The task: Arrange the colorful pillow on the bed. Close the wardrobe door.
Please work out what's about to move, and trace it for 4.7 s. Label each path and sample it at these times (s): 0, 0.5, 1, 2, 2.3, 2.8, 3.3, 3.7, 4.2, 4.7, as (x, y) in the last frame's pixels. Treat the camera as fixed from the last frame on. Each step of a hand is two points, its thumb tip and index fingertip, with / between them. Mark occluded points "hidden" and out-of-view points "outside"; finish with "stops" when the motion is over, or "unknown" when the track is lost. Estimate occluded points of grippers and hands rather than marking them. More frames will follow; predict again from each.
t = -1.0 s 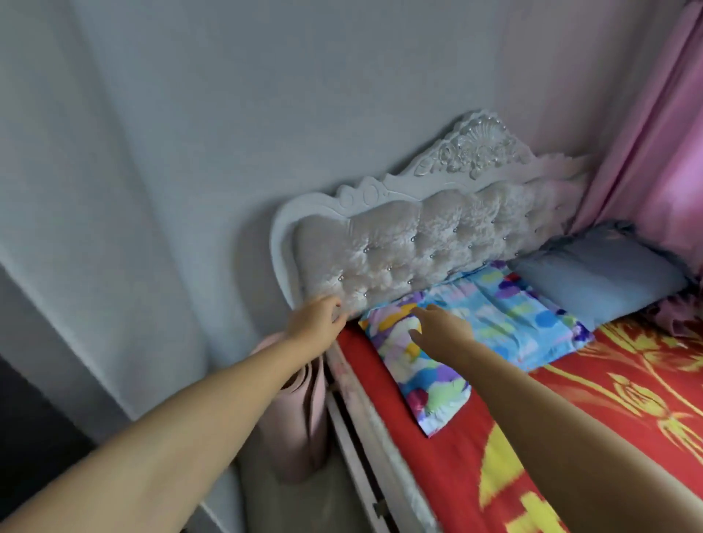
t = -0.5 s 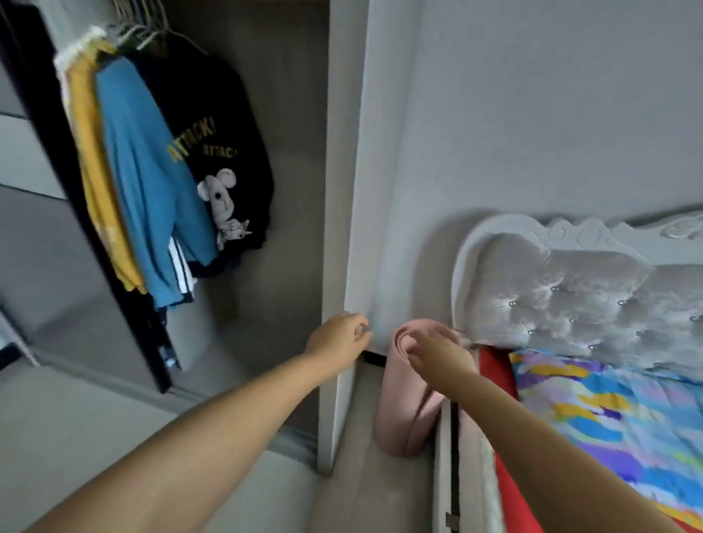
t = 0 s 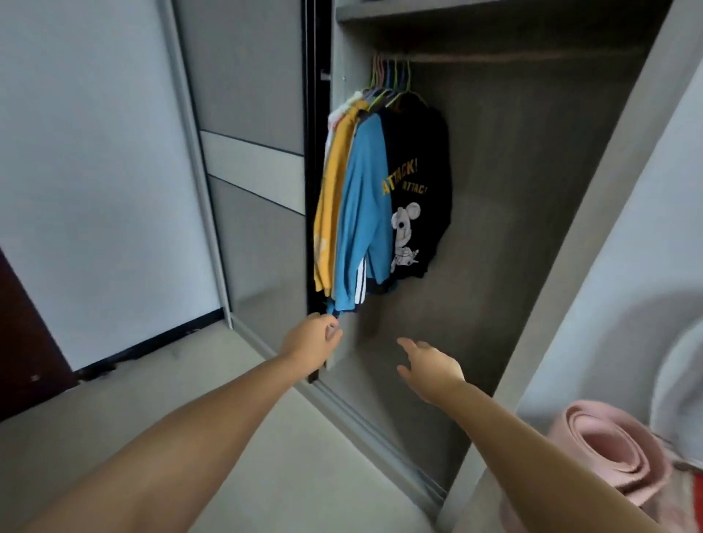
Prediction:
gray sliding wardrobe door with white stripe: (255, 174) (255, 174) (255, 174) (279, 171) (301, 176) (350, 162) (380, 174) (407, 175) (432, 177) (448, 163)
left hand: (340, 329)/(336, 327) (267, 248)/(267, 247) (282, 197)/(285, 193) (321, 170)/(326, 142) (324, 174)/(334, 144) (338, 179)/(346, 138) (377, 188)/(391, 144) (409, 196)/(428, 147) (447, 206)/(479, 155) (465, 210)/(500, 161)
right hand: (399, 362)/(399, 334) (308, 275)/(311, 260) (302, 220)/(304, 212) (324, 180)/(340, 171) (348, 189)/(365, 178) (354, 188)/(381, 179) (392, 197)/(426, 199) (429, 208)/(470, 212) (478, 220)/(525, 220) (492, 221)/(538, 219)

